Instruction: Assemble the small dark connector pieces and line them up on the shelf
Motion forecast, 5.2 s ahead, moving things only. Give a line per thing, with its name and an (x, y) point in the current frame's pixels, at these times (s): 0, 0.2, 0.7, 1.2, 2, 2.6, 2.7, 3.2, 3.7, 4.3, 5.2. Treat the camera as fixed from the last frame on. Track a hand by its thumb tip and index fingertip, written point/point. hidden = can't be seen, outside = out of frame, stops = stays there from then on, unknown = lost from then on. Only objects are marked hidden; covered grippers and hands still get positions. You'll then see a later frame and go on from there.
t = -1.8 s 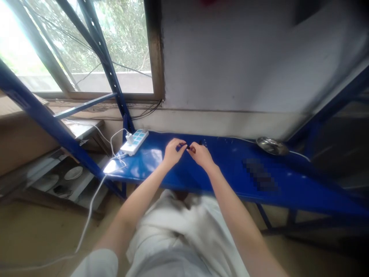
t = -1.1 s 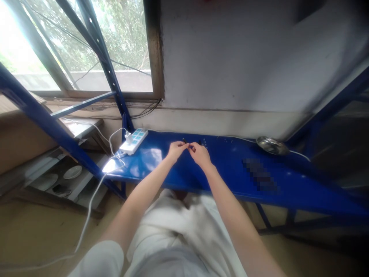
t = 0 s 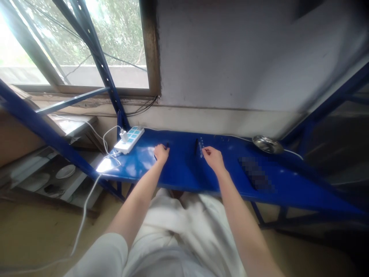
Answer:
small dark connector sleeve: hidden hidden hidden (188, 149) (180, 147) (182, 149) (181, 145) (172, 141) stops
dark metal-tipped connector piece: hidden (202, 155) (204, 157) (202, 157) (192, 152) (190, 151) (185, 146) (172, 145) stops
left hand: (168, 148)/(166, 149) (175, 148)/(172, 148) (192, 155)/(197, 151) (192, 148)/(192, 148) (183, 148)/(184, 147) (186, 149)/(186, 149) (185, 145)/(185, 145) (173, 142)/(173, 142) (170, 142)/(172, 143) (170, 144)/(172, 143) (193, 153)/(197, 144)
right hand: (204, 150)/(202, 151) (209, 156)/(207, 157) (203, 157)/(203, 157) (201, 156)/(200, 157) (193, 155)/(193, 157) (190, 152)/(190, 155) (191, 151)/(191, 150) (209, 148)/(209, 147) (207, 150)/(207, 149) (207, 152)/(206, 152) (201, 152)/(205, 152)

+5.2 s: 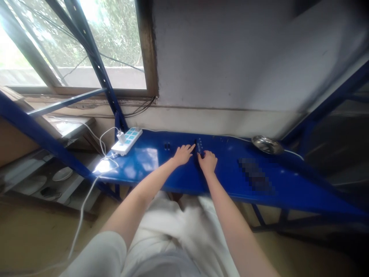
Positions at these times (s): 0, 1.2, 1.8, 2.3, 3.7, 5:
small dark connector sleeve: (195, 147) (182, 148) (177, 145) (182, 143) (173, 144) (177, 149)
dark metal-tipped connector piece: (201, 153) (195, 152) (188, 149) (187, 145) (173, 147) (173, 148)
left hand: (191, 154)/(195, 145) (188, 149)/(188, 147) (182, 147)/(183, 145) (187, 146)/(188, 143) (173, 146)/(174, 144) (192, 150)/(195, 148)
right hand: (200, 153)/(203, 153) (194, 153)/(195, 155) (190, 148)/(191, 152) (188, 147)/(189, 150) (201, 151)/(199, 150) (201, 155)/(199, 152)

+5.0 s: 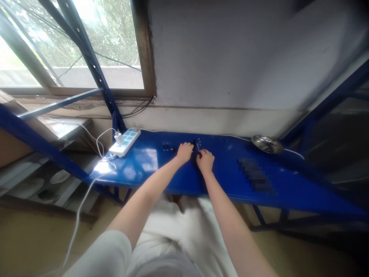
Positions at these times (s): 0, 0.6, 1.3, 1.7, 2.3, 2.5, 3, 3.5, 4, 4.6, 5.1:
small dark connector sleeve: (193, 146) (177, 148) (176, 151) (177, 151) (178, 150) (180, 151) (187, 150) (182, 147) stops
dark metal-tipped connector piece: (199, 152) (197, 151) (185, 149) (185, 151) (183, 152) (183, 153) (187, 153) (182, 150) stops
left hand: (191, 150)/(194, 148) (181, 148)/(180, 148) (174, 153)/(173, 152) (174, 152)/(174, 151) (176, 150)/(176, 147) (180, 150)/(181, 147) (171, 158)/(172, 155) (170, 159)/(173, 157) (177, 160)/(180, 158) (193, 154)/(195, 140) (193, 149)/(195, 148)
right hand: (200, 155)/(198, 152) (196, 154)/(195, 150) (191, 149)/(191, 149) (190, 148)/(191, 150) (184, 152)/(184, 152) (182, 155)/(183, 154) (187, 152)/(188, 153) (182, 151)/(183, 151) (186, 154)/(187, 151) (205, 153)/(203, 153) (202, 152)/(202, 150)

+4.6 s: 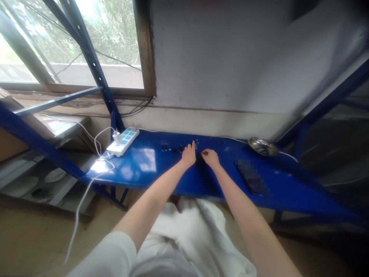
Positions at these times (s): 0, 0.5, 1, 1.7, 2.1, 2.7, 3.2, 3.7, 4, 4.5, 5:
small dark connector sleeve: hidden (194, 144) (174, 158) (173, 150) (176, 148) (190, 148) (188, 147) stops
dark metal-tipped connector piece: hidden hidden (197, 148) (185, 150) (188, 148) (191, 151) (188, 150) stops
left hand: (192, 155)/(193, 141) (191, 150)/(194, 149) (179, 157)/(178, 156) (175, 149)/(175, 148) (180, 149)/(180, 147) (180, 155)/(180, 148) (166, 158)/(168, 158) stops
right hand: (203, 154)/(201, 154) (200, 153)/(200, 151) (196, 149)/(198, 149) (185, 151)/(186, 155) (191, 149)/(190, 153) (191, 152)/(191, 153) (186, 151)/(187, 151) (185, 155)/(186, 152) (195, 149)/(198, 148) (191, 145)/(196, 143) (192, 145)/(193, 146)

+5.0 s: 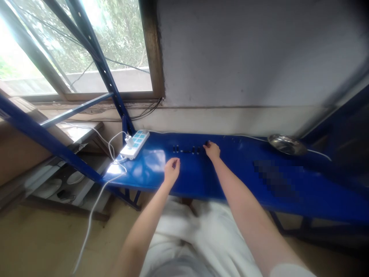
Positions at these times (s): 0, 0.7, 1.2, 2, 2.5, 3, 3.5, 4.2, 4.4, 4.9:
small dark connector sleeve: (207, 145) (201, 152) (199, 150) (196, 152) (203, 151) (208, 151) (204, 150) stops
dark metal-tipped connector piece: (209, 144) (204, 152) (205, 151) (209, 150) (206, 150) (208, 154) (203, 153) stops
left hand: (179, 161)/(180, 161) (200, 154)/(204, 149) (196, 149)/(194, 147) (200, 152)/(197, 150) (204, 154)/(203, 152) (186, 156)/(186, 156) (183, 156)/(184, 156) (180, 159)/(181, 160) stops
right hand: (205, 146)/(206, 146) (204, 153)/(204, 155) (206, 153)/(205, 155) (210, 150)/(207, 148) (207, 153)/(205, 148) (205, 153)/(206, 154) (202, 154)/(202, 154) (212, 162)/(210, 161) stops

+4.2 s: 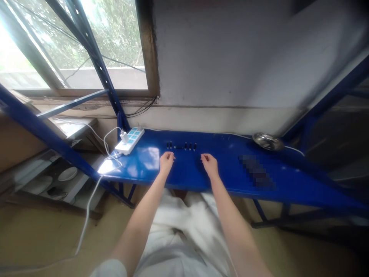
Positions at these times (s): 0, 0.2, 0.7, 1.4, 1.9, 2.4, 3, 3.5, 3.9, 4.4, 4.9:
dark metal-tipped connector piece: (195, 148) (195, 148) (195, 148) (195, 148) (195, 148) (195, 148) (198, 148) (193, 140) (195, 145) (193, 147) (194, 149)
left hand: (173, 154)/(174, 155) (173, 154)/(174, 156) (173, 155)/(174, 156) (173, 155)/(174, 156) (173, 155)/(174, 156) (172, 154)/(174, 156) (173, 154)/(174, 156) (187, 148)/(184, 141) (192, 148)/(190, 145) (185, 147)/(184, 145) (188, 150)/(188, 147)
right hand: (202, 156)/(201, 156) (201, 157)/(200, 157) (202, 157)/(200, 158) (202, 157)/(200, 157) (202, 157)/(200, 158) (196, 151)/(198, 146) (195, 147)/(195, 146) (195, 144)/(193, 139) (198, 147)/(193, 142) (195, 149)/(194, 137) (201, 142)/(199, 155)

